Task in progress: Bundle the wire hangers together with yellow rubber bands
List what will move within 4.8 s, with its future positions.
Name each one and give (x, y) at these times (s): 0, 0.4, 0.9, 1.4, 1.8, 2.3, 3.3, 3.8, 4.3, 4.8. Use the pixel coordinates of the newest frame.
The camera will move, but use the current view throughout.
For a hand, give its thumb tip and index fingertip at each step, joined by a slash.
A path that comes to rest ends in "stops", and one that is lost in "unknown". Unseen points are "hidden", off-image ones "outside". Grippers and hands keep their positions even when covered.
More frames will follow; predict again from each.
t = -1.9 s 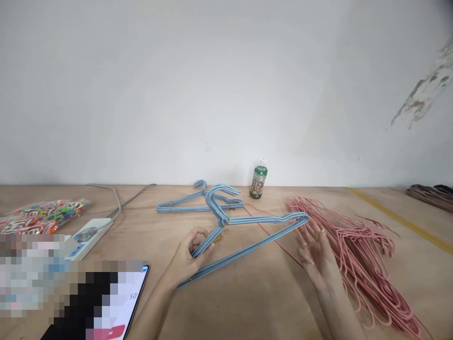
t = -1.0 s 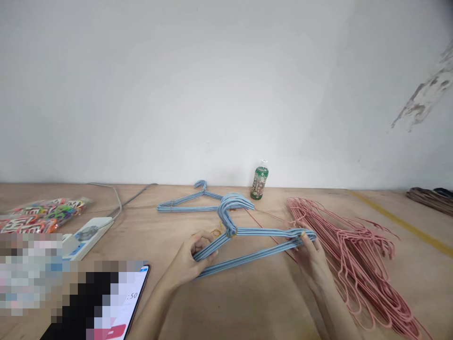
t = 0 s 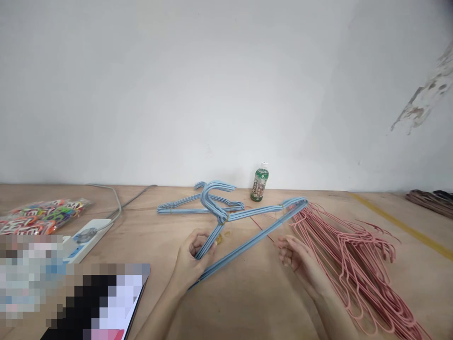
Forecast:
bundle of blue wire hangers: (234, 231) (220, 223) (220, 222) (222, 226) (237, 241) (236, 246) (224, 234) (231, 235) (235, 246) (238, 261)
yellow rubber band: (287, 230) (293, 227) (293, 225) (305, 253) (314, 235) hidden hidden (300, 232) (298, 224) (291, 226)
left hand: (215, 243)/(210, 239) (210, 235)/(202, 234) (210, 235)/(201, 236) (208, 239)/(197, 243) (212, 251)/(210, 252) (209, 256)/(211, 257) (209, 254)/(210, 248) (217, 247)/(215, 248) (207, 256)/(214, 258) (202, 280)/(222, 270)
right hand: (288, 240)/(281, 242) (308, 245)/(319, 257) (335, 257)/(316, 217) (309, 219)/(297, 205) (308, 213)/(302, 220) (279, 236)/(272, 233) (301, 220)/(285, 223) (307, 240)/(307, 219) (298, 227)/(298, 235) (277, 240)/(278, 247)

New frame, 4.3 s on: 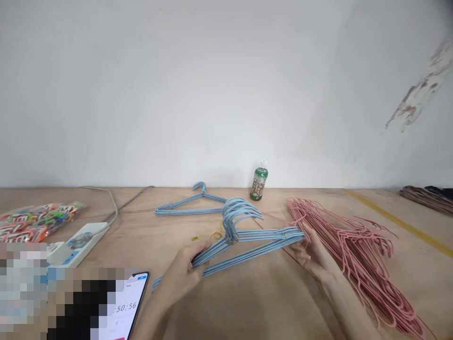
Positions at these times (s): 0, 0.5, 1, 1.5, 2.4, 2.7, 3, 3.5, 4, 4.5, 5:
bundle of blue wire hangers: (237, 246) (240, 262) (235, 245) (235, 242) (235, 245) (224, 237) (232, 241) (236, 242) (238, 242) (242, 254) (239, 251)
yellow rubber band: (300, 223) (293, 224) (286, 226) (279, 228) (279, 233) (260, 209) (276, 218) (285, 224) (290, 224) (311, 241) (298, 237)
left hand: (210, 258)/(217, 260) (205, 283)/(225, 272) (210, 257)/(220, 252) (215, 254)/(221, 253) (215, 259)/(218, 259) (210, 255)/(210, 249) (214, 258)/(214, 253) (218, 258)/(218, 257) (220, 259)/(219, 257) (219, 267)/(220, 264) (215, 267)/(215, 262)
right hand: (300, 226)/(300, 234) (279, 240)/(280, 246) (279, 224)/(273, 226) (280, 234)/(282, 228) (284, 242)/(278, 226) (295, 234)/(295, 227) (281, 220)/(270, 223) (297, 221)/(288, 220) (307, 227)/(303, 231) (306, 239)/(306, 245) (296, 237)/(295, 236)

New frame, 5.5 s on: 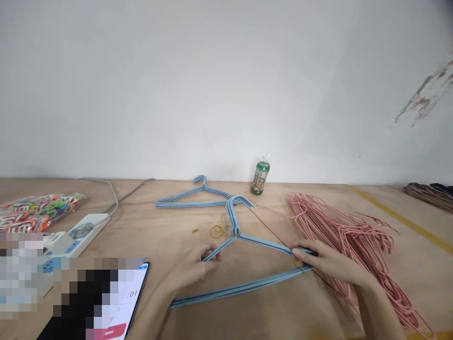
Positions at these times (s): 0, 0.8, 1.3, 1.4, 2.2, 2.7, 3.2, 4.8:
bundle of blue wire hangers: (238, 260) (210, 204) (199, 196) (199, 196) (204, 195) stops
single pink wire hanger: (285, 238) (285, 238) (285, 238) (285, 238) (285, 238) (306, 245) (308, 246) (288, 255)
left hand: (219, 262)/(219, 261) (182, 223)/(182, 222) (197, 235)/(199, 239) (199, 236)/(201, 240) (211, 244)/(212, 251) (216, 249)/(217, 255) (215, 250)/(216, 258) (222, 234)/(230, 234)
right hand: (295, 257)/(286, 250) (249, 201)/(254, 213) (228, 192)/(231, 190) (228, 193)/(231, 190) (301, 232)/(309, 236) (318, 240)/(315, 241) (323, 239)/(325, 243) (302, 244)/(300, 245)

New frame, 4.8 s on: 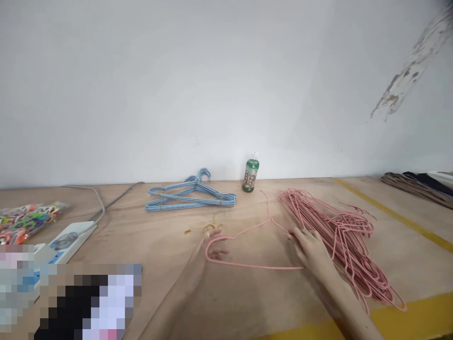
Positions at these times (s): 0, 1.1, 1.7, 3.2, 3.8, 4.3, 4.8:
single pink wire hanger: (268, 246) (328, 251) (322, 249) hidden hidden hidden hidden
bunch of pink wire hangers: hidden hidden hidden (335, 238) (329, 233) (324, 238) (289, 247)
left hand: (212, 233)/(222, 233) (208, 235)/(208, 243) (209, 238)/(209, 246) (213, 243)/(213, 253) (213, 243)/(213, 252) (213, 244)/(214, 252) (188, 226)/(189, 227)
right hand: (291, 236)/(289, 238) (333, 229)/(330, 236) (331, 235)/(336, 243) (345, 227)/(349, 229) (334, 227)/(340, 235) (336, 229)/(347, 242) (303, 245)/(300, 247)

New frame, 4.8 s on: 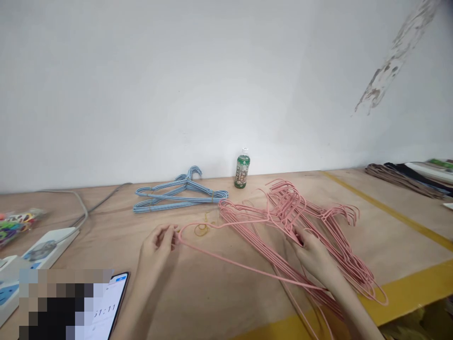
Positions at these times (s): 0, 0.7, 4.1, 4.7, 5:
bunch of pink wire hangers: (280, 241) (281, 246) (325, 241) (278, 234) (261, 237)
left hand: (177, 227)/(178, 228) (184, 228)/(184, 231) (335, 269)/(325, 285) unknown
right hand: (293, 238)/(290, 241) (301, 246)/(298, 248) (325, 226)/(343, 238) (274, 233)/(281, 233) (257, 230)/(264, 234)

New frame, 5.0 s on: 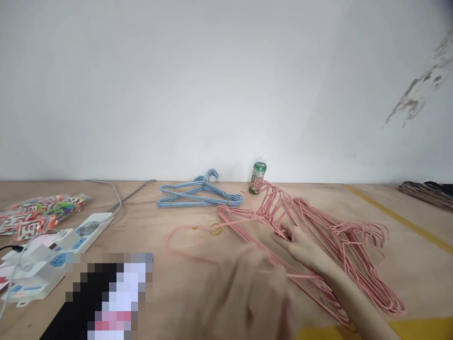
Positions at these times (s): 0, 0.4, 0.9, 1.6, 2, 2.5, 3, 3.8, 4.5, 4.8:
bunch of pink wire hangers: (275, 241) (259, 242) (255, 241) (252, 236) (242, 253) (238, 270) (239, 278) (244, 282) stops
left hand: (287, 308)/(294, 280) (222, 238)/(220, 242) (220, 239)/(216, 248) (227, 229)/(225, 229) (222, 253)/(222, 235) (211, 278)/(219, 268) (223, 290)/(220, 273) (218, 293)/(225, 286) (213, 261)/(214, 255) unknown
right hand: (272, 233)/(278, 239) (268, 241)/(270, 239) (271, 232)/(267, 236) (263, 223)/(270, 232) (256, 243)/(259, 251) (260, 285)/(248, 251) (243, 292)/(236, 274) (254, 270)/(244, 259) (247, 276)/(247, 266) (248, 265)/(244, 263)

